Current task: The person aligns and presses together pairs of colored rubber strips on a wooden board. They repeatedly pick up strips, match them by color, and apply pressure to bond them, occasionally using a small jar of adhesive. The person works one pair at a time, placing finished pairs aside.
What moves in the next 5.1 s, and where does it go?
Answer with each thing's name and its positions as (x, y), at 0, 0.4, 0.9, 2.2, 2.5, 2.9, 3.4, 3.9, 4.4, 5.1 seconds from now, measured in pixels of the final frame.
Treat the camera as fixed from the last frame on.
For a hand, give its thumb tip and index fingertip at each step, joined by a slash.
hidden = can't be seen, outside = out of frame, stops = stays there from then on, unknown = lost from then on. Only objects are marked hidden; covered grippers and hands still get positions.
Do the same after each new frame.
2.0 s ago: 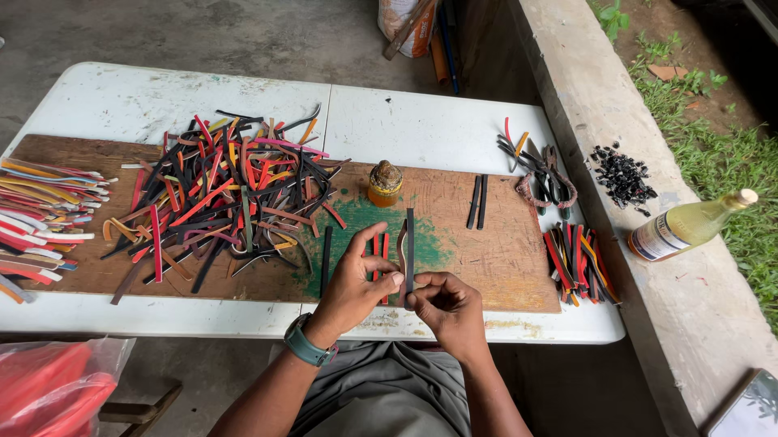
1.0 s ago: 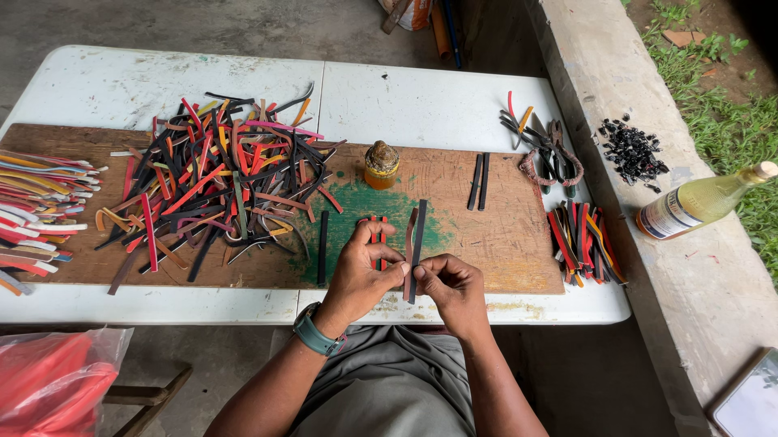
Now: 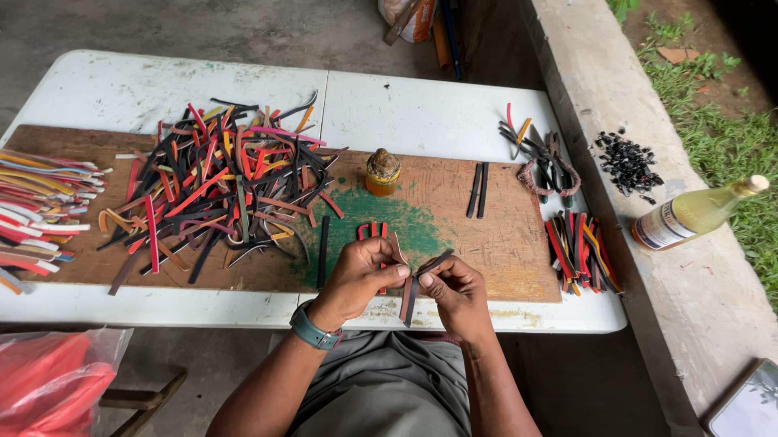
brown rubber strip: (406, 276) (403, 280) (403, 287) (404, 294) (400, 301) (401, 303) (399, 306) (400, 309) (406, 313) (407, 315)
black rubber strip: (418, 278) (414, 279) (410, 283) (410, 291) (406, 299) (407, 301) (405, 303) (404, 308) (413, 312) (414, 313)
left hand: (406, 269)/(403, 264) (403, 276)/(402, 263) (404, 278)/(401, 253) (408, 280)/(403, 274) (402, 283)/(401, 271) (403, 277)/(404, 269) (403, 281)/(398, 254) (402, 282)/(405, 261) (409, 277)/(404, 257) (410, 272)/(401, 248)
right hand: (425, 275)/(425, 273) (417, 284)/(419, 276) (414, 287)/(417, 281) (416, 285)/(418, 286) (413, 291)/(416, 286) (420, 279)/(419, 273) (414, 286)/(416, 278) (413, 286)/(416, 283) (421, 279)/(423, 276) (423, 279)/(425, 273)

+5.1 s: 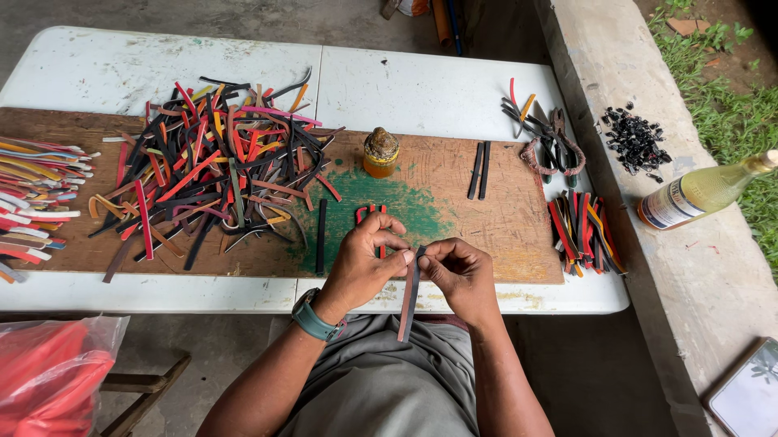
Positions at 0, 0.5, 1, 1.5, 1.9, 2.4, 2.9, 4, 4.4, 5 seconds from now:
brown rubber strip: (406, 297) (404, 293) (405, 296) (427, 275) (463, 256) (576, 217) (567, 227) stops
black rubber strip: (413, 296) (412, 293) (410, 295) (432, 275) (459, 258) (577, 219) hidden hidden hidden hidden
black rubber strip: (475, 170) (475, 170) (475, 170) (475, 170) (475, 170) (475, 170) (477, 169) (354, 284) (338, 261) (316, 229)
left hand: (410, 254)/(400, 230) (412, 257)/(403, 229) (415, 255)/(411, 227) (422, 263)/(414, 233) (437, 257)/(430, 223) (330, 233)/(326, 222) (323, 264)/(321, 255) (351, 284)/(361, 271) (361, 277)/(367, 264) (324, 253)/(331, 248)
right hand: (423, 261)/(425, 256) (424, 259)/(423, 258) (421, 260)/(421, 258) (435, 262)/(440, 248) (465, 247)/(466, 237) (590, 209)/(587, 205) (483, 190)/(490, 189) (368, 294)/(372, 289) (368, 286)/(371, 279) (401, 234)/(389, 232)

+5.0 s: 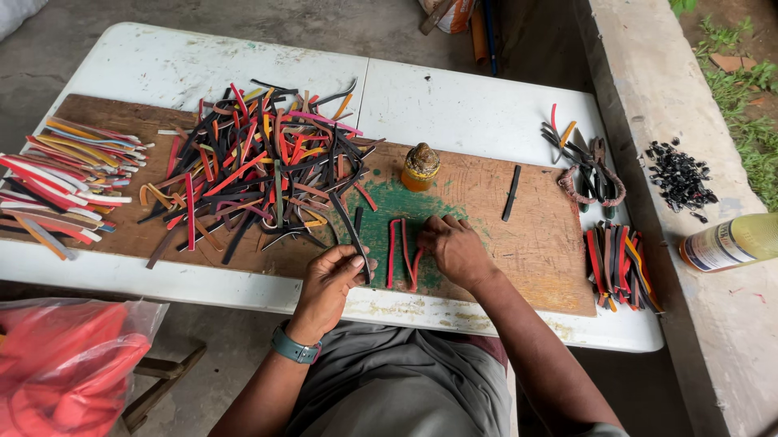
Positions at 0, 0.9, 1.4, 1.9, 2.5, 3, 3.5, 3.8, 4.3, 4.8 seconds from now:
black rubber strip: (353, 234) (435, 243) (441, 254) (440, 255) (440, 249) (440, 250) (444, 251) (434, 249) (448, 250) (433, 260)
red rubber strip: (417, 259) (468, 260) (453, 257) (450, 259) (453, 256) (449, 256) (451, 257) (447, 250) (456, 254) (452, 267)
left hand: (359, 259)/(366, 254) (434, 270)/(427, 243) (436, 282)/(449, 250) (436, 285)/(452, 245) (430, 294)/(449, 237) (432, 295)/(450, 238) (434, 297)/(455, 244) (435, 286)/(422, 223) (437, 286)/(428, 249) (434, 277)/(436, 254)
right hand: (434, 246)/(422, 243) (472, 277)/(463, 263) (449, 290)/(450, 256) (447, 289)/(448, 255) (446, 300)/(451, 255) (444, 299)/(451, 258) (442, 298)/(454, 256) (447, 294)/(458, 255) (444, 293)/(455, 256) (449, 285)/(454, 260)

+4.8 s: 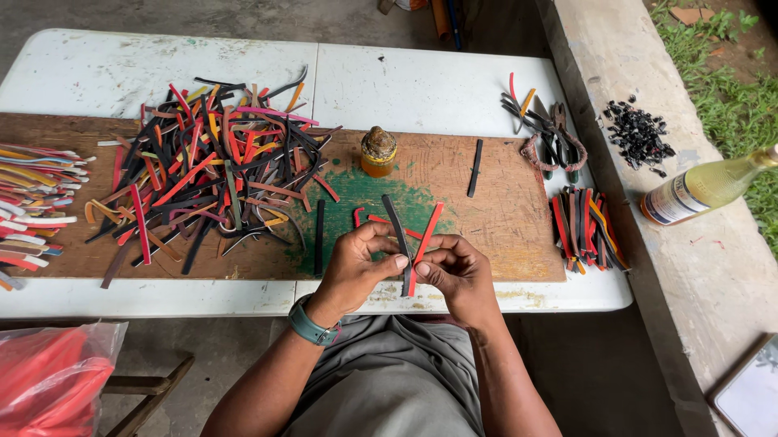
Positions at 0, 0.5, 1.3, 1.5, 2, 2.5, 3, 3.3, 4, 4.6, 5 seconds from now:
black rubber strip: (402, 243) (410, 242) (409, 252) (402, 257) (404, 260) (405, 264) (405, 264) (406, 262) (412, 271) (415, 279) (414, 281)
red rubber strip: (422, 248) (418, 246) (415, 253) (409, 259) (410, 267) (412, 268) (412, 269) (413, 267) (418, 274) (421, 282) (420, 285)
right hand: (420, 265)/(424, 241) (420, 266)/(422, 256) (412, 264)/(417, 264) (414, 270)/(417, 262) (419, 262)/(418, 257) (420, 261)/(419, 256) (419, 260)/(417, 257) (420, 257)/(418, 256) (418, 260)/(421, 261) (433, 252)/(430, 246) (429, 252)/(428, 249)

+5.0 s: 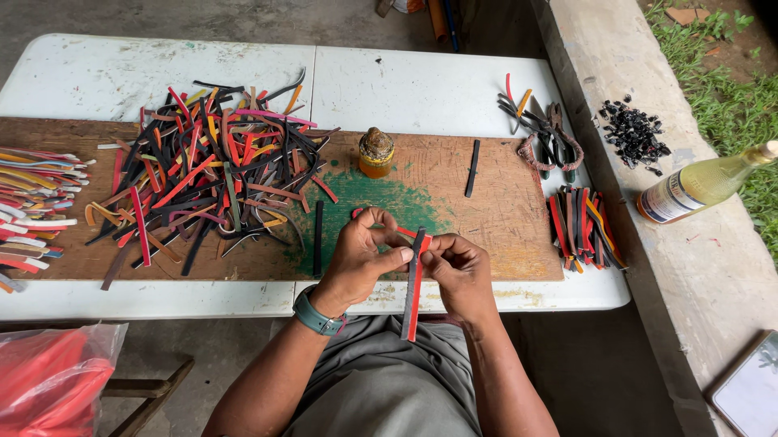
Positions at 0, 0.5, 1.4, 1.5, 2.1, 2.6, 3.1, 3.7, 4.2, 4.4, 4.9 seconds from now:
black rubber strip: (412, 283) (406, 275) (414, 293) (414, 292) (445, 267) (442, 239) (439, 235) (442, 229) (444, 231) stops
red rubber strip: (418, 286) (411, 279) (422, 295) (421, 293) (451, 268) (448, 239) (444, 235) (447, 230) stops
left hand: (408, 253)/(395, 229) (407, 250)/(397, 232) (412, 248)/(410, 250) (412, 248)/(410, 249) (435, 228)/(431, 231) (438, 283)/(435, 274) (432, 283)/(428, 287) (435, 285)/(430, 287) (438, 288)/(433, 293) (437, 290)/(433, 294) (440, 289)/(436, 285)
right hand: (426, 254)/(425, 250) (417, 254)/(421, 258) (426, 252)/(425, 253) (427, 252)/(426, 254) (444, 242)/(456, 223) (456, 256)/(453, 232) (443, 241)/(441, 221) (446, 243)/(446, 221) (448, 241)/(447, 221) (445, 242)/(448, 219) (443, 227)/(448, 204)

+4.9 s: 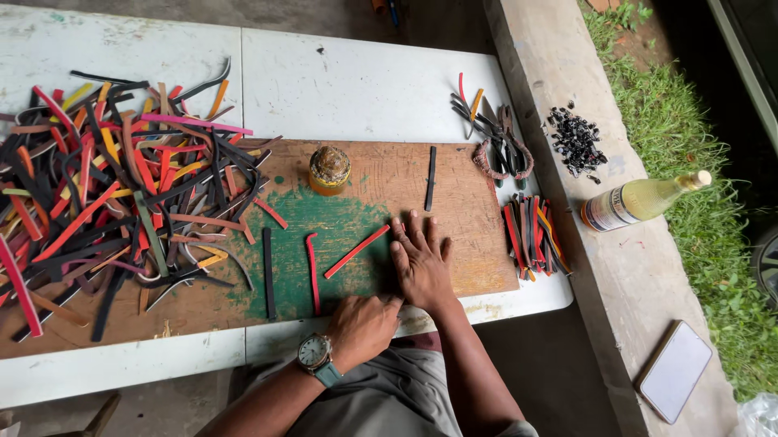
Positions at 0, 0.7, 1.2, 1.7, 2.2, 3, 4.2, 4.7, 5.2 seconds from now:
black rubber strip: (397, 258) (401, 262) (403, 265) (401, 264) (400, 268) (521, 226) hidden hidden hidden
red rubber strip: (402, 257) (404, 259) (407, 261) (404, 261) (404, 265) (525, 225) hidden hidden hidden
red rubber strip: (357, 250) (357, 250) (357, 250) (357, 250) (357, 250) (361, 252) (336, 268) stops
black rubber strip: (430, 178) (430, 178) (430, 178) (430, 178) (430, 178) (430, 178) (319, 275) (336, 302) (314, 282)
left hand: (395, 319)/(391, 313) (378, 317)/(380, 294) (374, 265)/(386, 239) (366, 268)/(381, 237) (365, 264)/(378, 235) (379, 273)/(370, 241) (320, 302)/(327, 288) (321, 314)/(315, 293) (317, 317)/(306, 289)
right hand: (395, 250)/(397, 221) (404, 270)/(412, 255) (405, 282)/(402, 255) (406, 295)/(403, 263) (439, 319)/(442, 296) (524, 232)/(531, 229) (338, 315)/(342, 308) (333, 329)/(338, 321) (361, 259)/(354, 244)

